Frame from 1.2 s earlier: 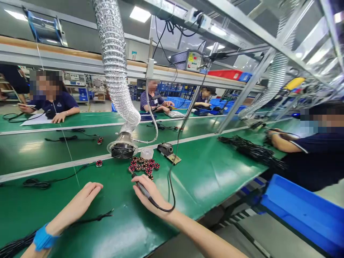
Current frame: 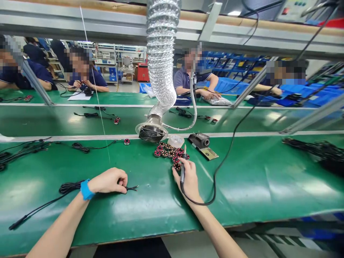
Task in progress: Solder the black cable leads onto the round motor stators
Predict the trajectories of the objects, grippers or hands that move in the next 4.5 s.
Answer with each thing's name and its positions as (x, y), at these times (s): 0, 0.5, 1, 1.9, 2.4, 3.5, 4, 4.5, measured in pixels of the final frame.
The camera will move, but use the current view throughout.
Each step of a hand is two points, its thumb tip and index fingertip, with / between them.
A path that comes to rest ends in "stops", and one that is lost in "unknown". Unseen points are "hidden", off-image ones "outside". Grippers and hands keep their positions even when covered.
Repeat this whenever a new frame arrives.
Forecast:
grey soldering iron: (183, 171) (140, 169) (134, 164) (136, 164) (138, 163) (142, 159) stops
round motor stator: (176, 167) (136, 170) (128, 165) (129, 164) (131, 162) (135, 159) (130, 160) (132, 160)
left hand: (128, 191)/(123, 190) (124, 161)/(125, 165) (126, 164)/(121, 172) (128, 161)/(124, 165) (131, 164)/(125, 167) (133, 174)/(129, 176) (129, 161)/(129, 159) (130, 162)/(130, 161)
right hand: (175, 167)/(178, 159) (136, 173)/(132, 164) (128, 169)/(127, 158) (131, 169)/(129, 158) (132, 167)/(131, 155) (137, 163)/(136, 152) (132, 158)/(132, 149) (132, 159)/(133, 151)

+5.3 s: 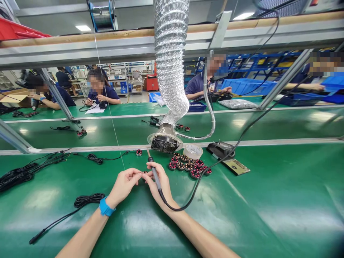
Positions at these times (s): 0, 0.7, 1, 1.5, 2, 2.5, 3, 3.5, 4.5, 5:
grey soldering iron: (155, 174) (151, 176) (152, 175) (152, 177) (164, 171) (163, 175) (167, 172) (162, 173) (167, 173) (165, 173)
left hand: (142, 173)/(143, 176) (144, 179)/(143, 185) (143, 179)/(143, 184) (142, 177)/(142, 183) (140, 171)/(140, 176) stops
right hand: (145, 174)/(147, 165) (144, 176)/(141, 169) (147, 175)/(143, 168) (146, 175)/(142, 168) (157, 165)/(152, 168) (155, 169)/(151, 173) (158, 167)/(154, 171) (154, 167)/(149, 171) (157, 168)/(152, 172) (156, 168)/(152, 172)

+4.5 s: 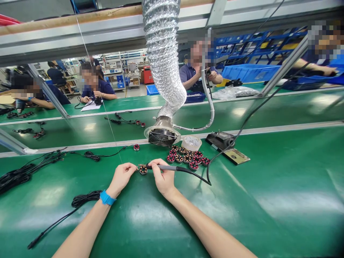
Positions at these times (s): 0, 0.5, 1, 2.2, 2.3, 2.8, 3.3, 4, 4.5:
grey soldering iron: (163, 167) (162, 167) (164, 166) (161, 167) (162, 168) (162, 169) (163, 168) (152, 167) (158, 164)
right hand: (154, 163)/(149, 167) (153, 163)/(149, 167) (154, 162)/(150, 166) (152, 163)/(148, 167) (152, 164)/(148, 168) (153, 164)/(148, 168) (154, 164)/(149, 167) (146, 163)/(142, 160) (151, 160)/(147, 159)

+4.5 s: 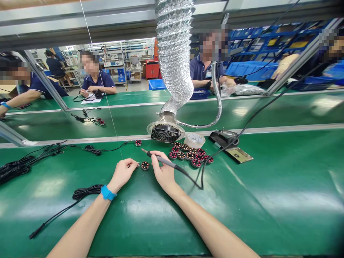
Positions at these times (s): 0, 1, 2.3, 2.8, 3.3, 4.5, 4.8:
grey soldering iron: (161, 160) (167, 165) (166, 164) (161, 162) (148, 166) (146, 168) (152, 166)
right hand: (154, 156)/(150, 154) (157, 161)/(152, 163) (157, 160)/(153, 162) (154, 157)/(149, 156) (144, 163)/(137, 155) (143, 165)/(136, 160) (146, 162)/(141, 156)

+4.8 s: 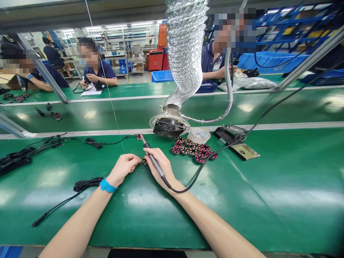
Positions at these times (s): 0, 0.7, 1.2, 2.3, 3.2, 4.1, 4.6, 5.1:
grey soldering iron: (154, 161) (171, 164) (168, 164) (169, 164) (169, 163) (172, 164) (170, 163) (154, 159)
thin silver solder wire: (111, 99) (110, 99) (111, 100) (111, 100) (111, 101) (111, 101) (112, 100) (107, 85)
right hand: (148, 157)/(143, 150) (160, 158)/(155, 162) (159, 159)/(154, 163) (159, 158)/(154, 163) (159, 158)/(154, 162) (160, 157)/(155, 162) (159, 156)/(154, 159) (148, 157)/(143, 150)

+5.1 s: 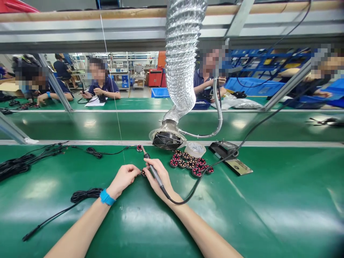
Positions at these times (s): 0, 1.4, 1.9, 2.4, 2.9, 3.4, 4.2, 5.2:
grey soldering iron: (153, 171) (149, 175) (152, 174) (155, 173) (172, 177) (170, 178) (172, 176) (152, 172)
thin silver solder wire: (114, 100) (116, 108) (117, 110) (116, 109) (116, 109) (117, 110) (117, 110) (116, 106)
right hand: (148, 168)/(143, 161) (146, 174)/(140, 165) (147, 174)/(142, 165) (148, 173)/(146, 162) (162, 169)/(157, 174) (160, 171)/(156, 177) (162, 169)/(157, 174) (147, 176)/(145, 161)

